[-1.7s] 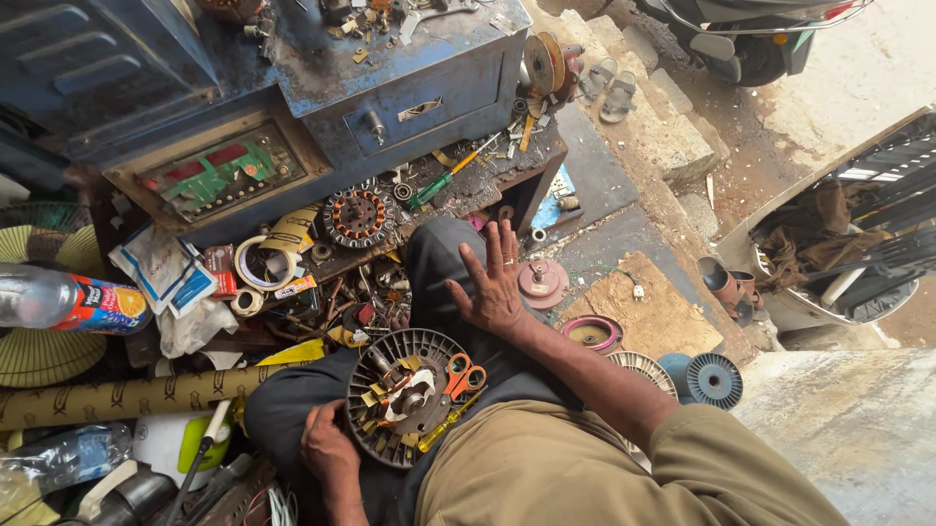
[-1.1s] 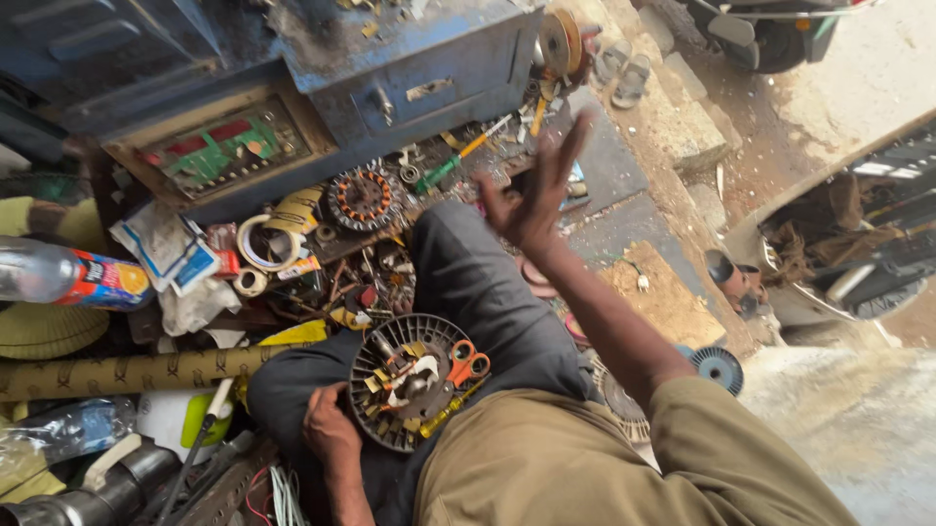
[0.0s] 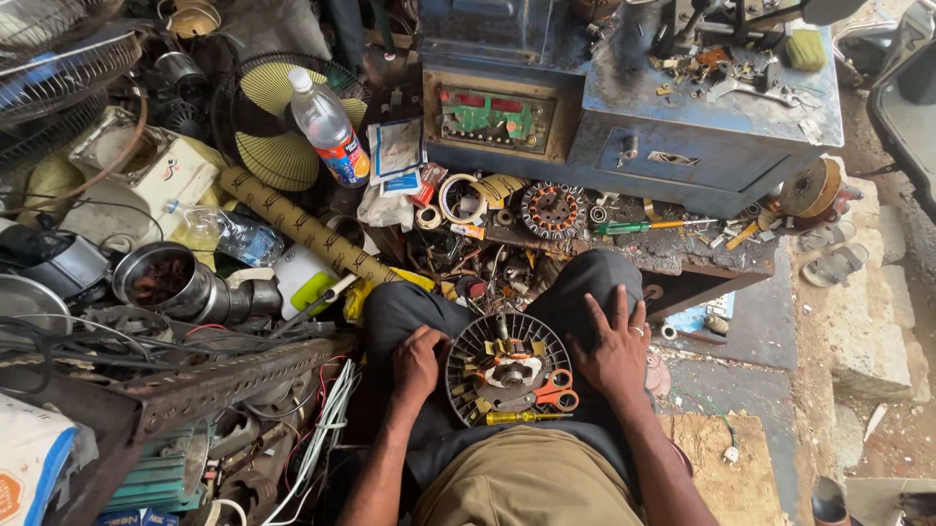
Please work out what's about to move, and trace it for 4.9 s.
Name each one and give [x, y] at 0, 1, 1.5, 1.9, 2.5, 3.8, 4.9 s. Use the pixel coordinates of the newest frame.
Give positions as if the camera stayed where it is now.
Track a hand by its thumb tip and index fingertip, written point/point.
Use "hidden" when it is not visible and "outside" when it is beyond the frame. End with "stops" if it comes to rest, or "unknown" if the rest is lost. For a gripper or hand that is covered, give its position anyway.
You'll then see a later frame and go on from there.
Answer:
fan motor stator with shaft: [510, 368] [514, 365] [492, 385] [476, 379] [480, 375] [494, 354] [498, 351]
left hand: [445, 334]/[447, 331] [498, 360]/[496, 347] [502, 355]/[493, 347] [476, 403]/[478, 395] [477, 405]/[472, 395] [480, 326]/[469, 325] [487, 316]/[473, 315]
right hand: [567, 339]/[586, 294] [515, 335]/[494, 319] [513, 340]/[511, 333] [498, 381]/[515, 368] [516, 402]/[510, 392] [514, 306]/[513, 303] [521, 291]/[516, 284]

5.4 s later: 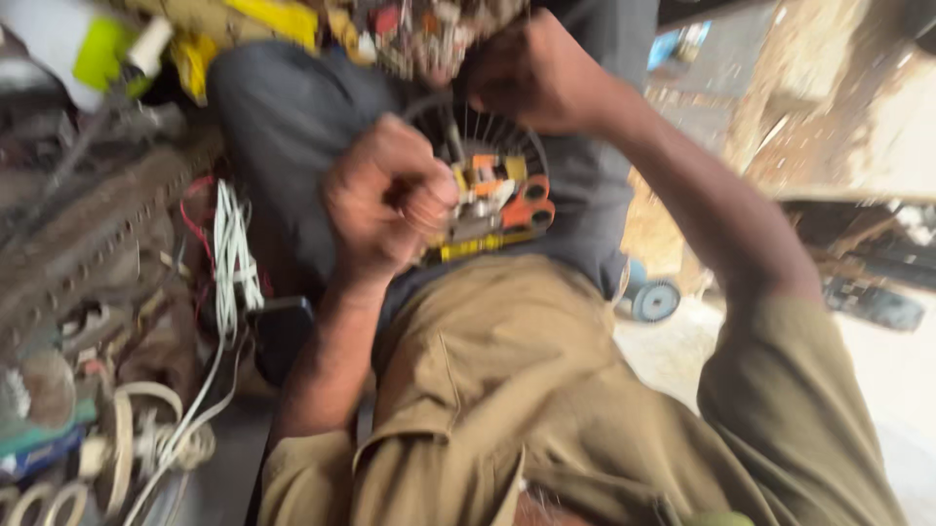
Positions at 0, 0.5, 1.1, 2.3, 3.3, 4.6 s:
fan motor stator with shaft: [484, 181] [484, 179] [479, 175] [472, 182] [470, 176] [479, 148]
left hand: [436, 190]/[429, 190] [473, 214]/[460, 213] [448, 187]/[436, 183] [475, 112]/[455, 108] [453, 203]/[443, 200] [474, 163]/[473, 150]
right hand: [476, 114]/[478, 104] [501, 128]/[487, 114] [489, 100]/[483, 92] [498, 89]/[482, 82] [474, 110]/[467, 100] [467, 85]/[471, 73]

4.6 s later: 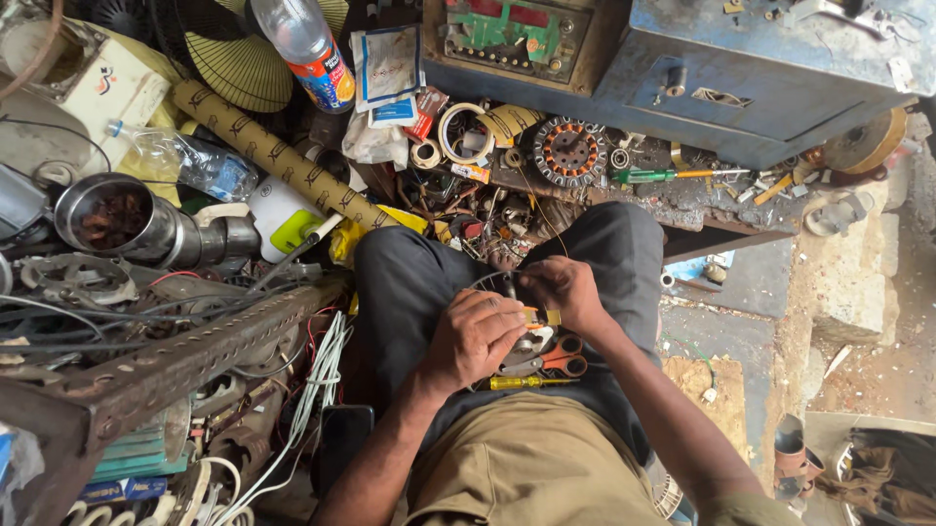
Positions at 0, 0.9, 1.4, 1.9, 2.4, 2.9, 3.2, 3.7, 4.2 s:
thin copper wire: [553, 234] [574, 259] [555, 275] hidden hidden hidden [528, 269] hidden hidden
fan motor stator with shaft: [529, 321] [512, 320] [522, 320] [524, 336] [520, 333] [524, 326] [513, 325] [517, 329] [513, 334]
left hand: [524, 328]/[523, 318] [529, 300]/[526, 292] [530, 358]/[528, 343] [515, 352]/[509, 345] [537, 304]/[525, 290] [502, 307]/[491, 308] [529, 303]/[522, 295] [545, 289]/[535, 277] [544, 303]/[531, 288]
right hand: [525, 280]/[529, 272] [560, 351]/[552, 339] [558, 373]/[561, 361] [529, 320]/[524, 313] [568, 296]/[570, 297] [545, 273]/[539, 268] [573, 414]/[575, 410] [578, 388]/[593, 388] [585, 355]/[561, 340]

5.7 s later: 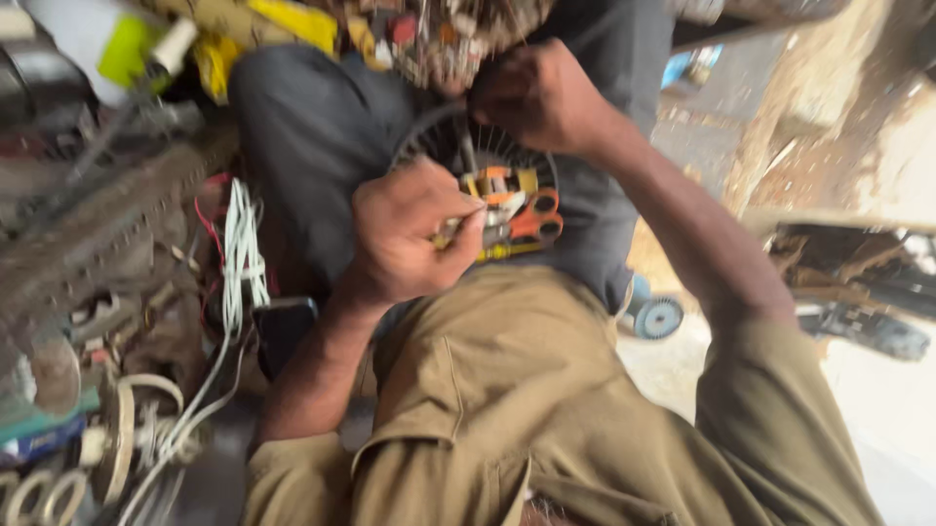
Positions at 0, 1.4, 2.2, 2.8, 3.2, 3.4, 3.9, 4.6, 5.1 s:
thin copper wire: hidden hidden [517, 87] [521, 74] [516, 76] [534, 70] [441, 86] [522, 65] hidden
fan motor stator with shaft: [494, 190] [470, 197] [466, 195] [471, 196] [486, 185] [477, 191] [507, 185] [475, 200] [504, 183]
left hand: [467, 217]/[458, 214] [513, 169]/[489, 143] [487, 244]/[487, 234] [475, 250]/[481, 242] [527, 124]/[513, 109] [485, 244]/[485, 240] [494, 179]/[483, 170] [461, 227]/[447, 231] [504, 201]/[501, 190]
right hand: [492, 140]/[483, 125] [552, 189]/[540, 175] [531, 224]/[500, 213] [511, 224]/[506, 216] [579, 234]/[580, 225] [531, 211]/[504, 192] [566, 285]/[540, 274] [504, 199]/[489, 188] [543, 245]/[557, 242]

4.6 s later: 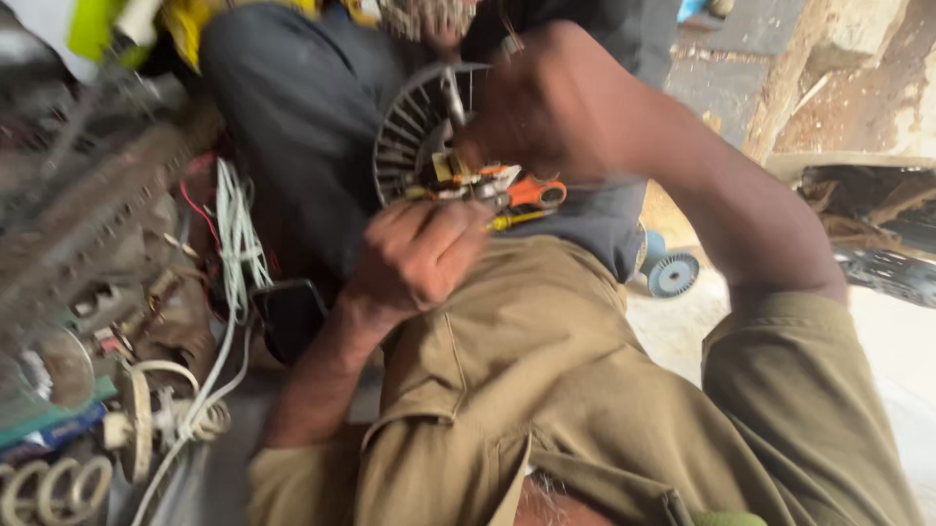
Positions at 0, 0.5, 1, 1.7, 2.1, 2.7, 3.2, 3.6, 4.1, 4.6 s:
thin copper wire: [505, 22] hidden hidden hidden [521, 42] [497, 39] hidden hidden hidden [452, 43]
fan motor stator with shaft: [465, 172] [489, 157] [478, 160] [469, 162] [469, 160] [477, 158] [478, 159] [485, 151] [462, 160] [478, 150]
left hand: [453, 201]/[438, 206] [490, 177]/[485, 165] [506, 90]/[495, 76] [490, 210]/[485, 193] [521, 102]/[495, 83] [515, 101]/[506, 84] [517, 113]/[497, 90] [462, 197]/[455, 194] [452, 195]/[440, 183] [499, 102]/[480, 91]
right hand: [493, 172]/[477, 160] [538, 216]/[552, 212] [569, 233]/[575, 224] [518, 216]/[510, 209] [559, 195]/[565, 174] [553, 183]/[564, 176] [559, 86]/[549, 92] [488, 79]/[484, 61] [518, 210]/[486, 199] [558, 242]/[535, 225]

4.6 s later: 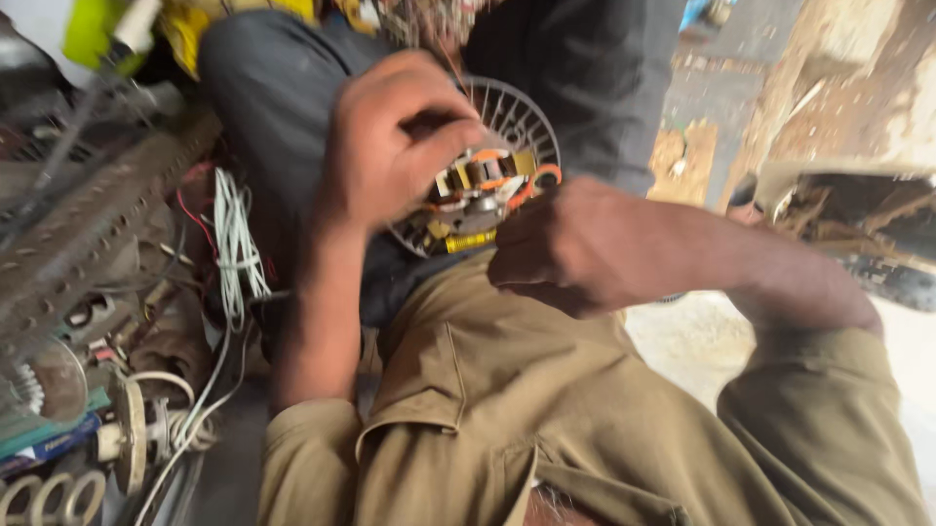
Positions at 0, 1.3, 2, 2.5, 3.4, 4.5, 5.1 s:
thin copper wire: [455, 70] hidden [517, 13] [532, 40] hidden hidden [501, 45]
left hand: [501, 130]/[482, 119] [507, 216]/[488, 208] [452, 186]/[439, 194] [491, 239]/[488, 225] [508, 142]/[484, 112] [509, 140]/[489, 112] [527, 105]/[507, 88]
right hand: [556, 264]/[534, 247] [513, 235]/[517, 220] [502, 134]/[487, 124] [534, 193]/[528, 176] [549, 160]/[540, 152] [565, 168]/[575, 161] [566, 212]/[556, 203]

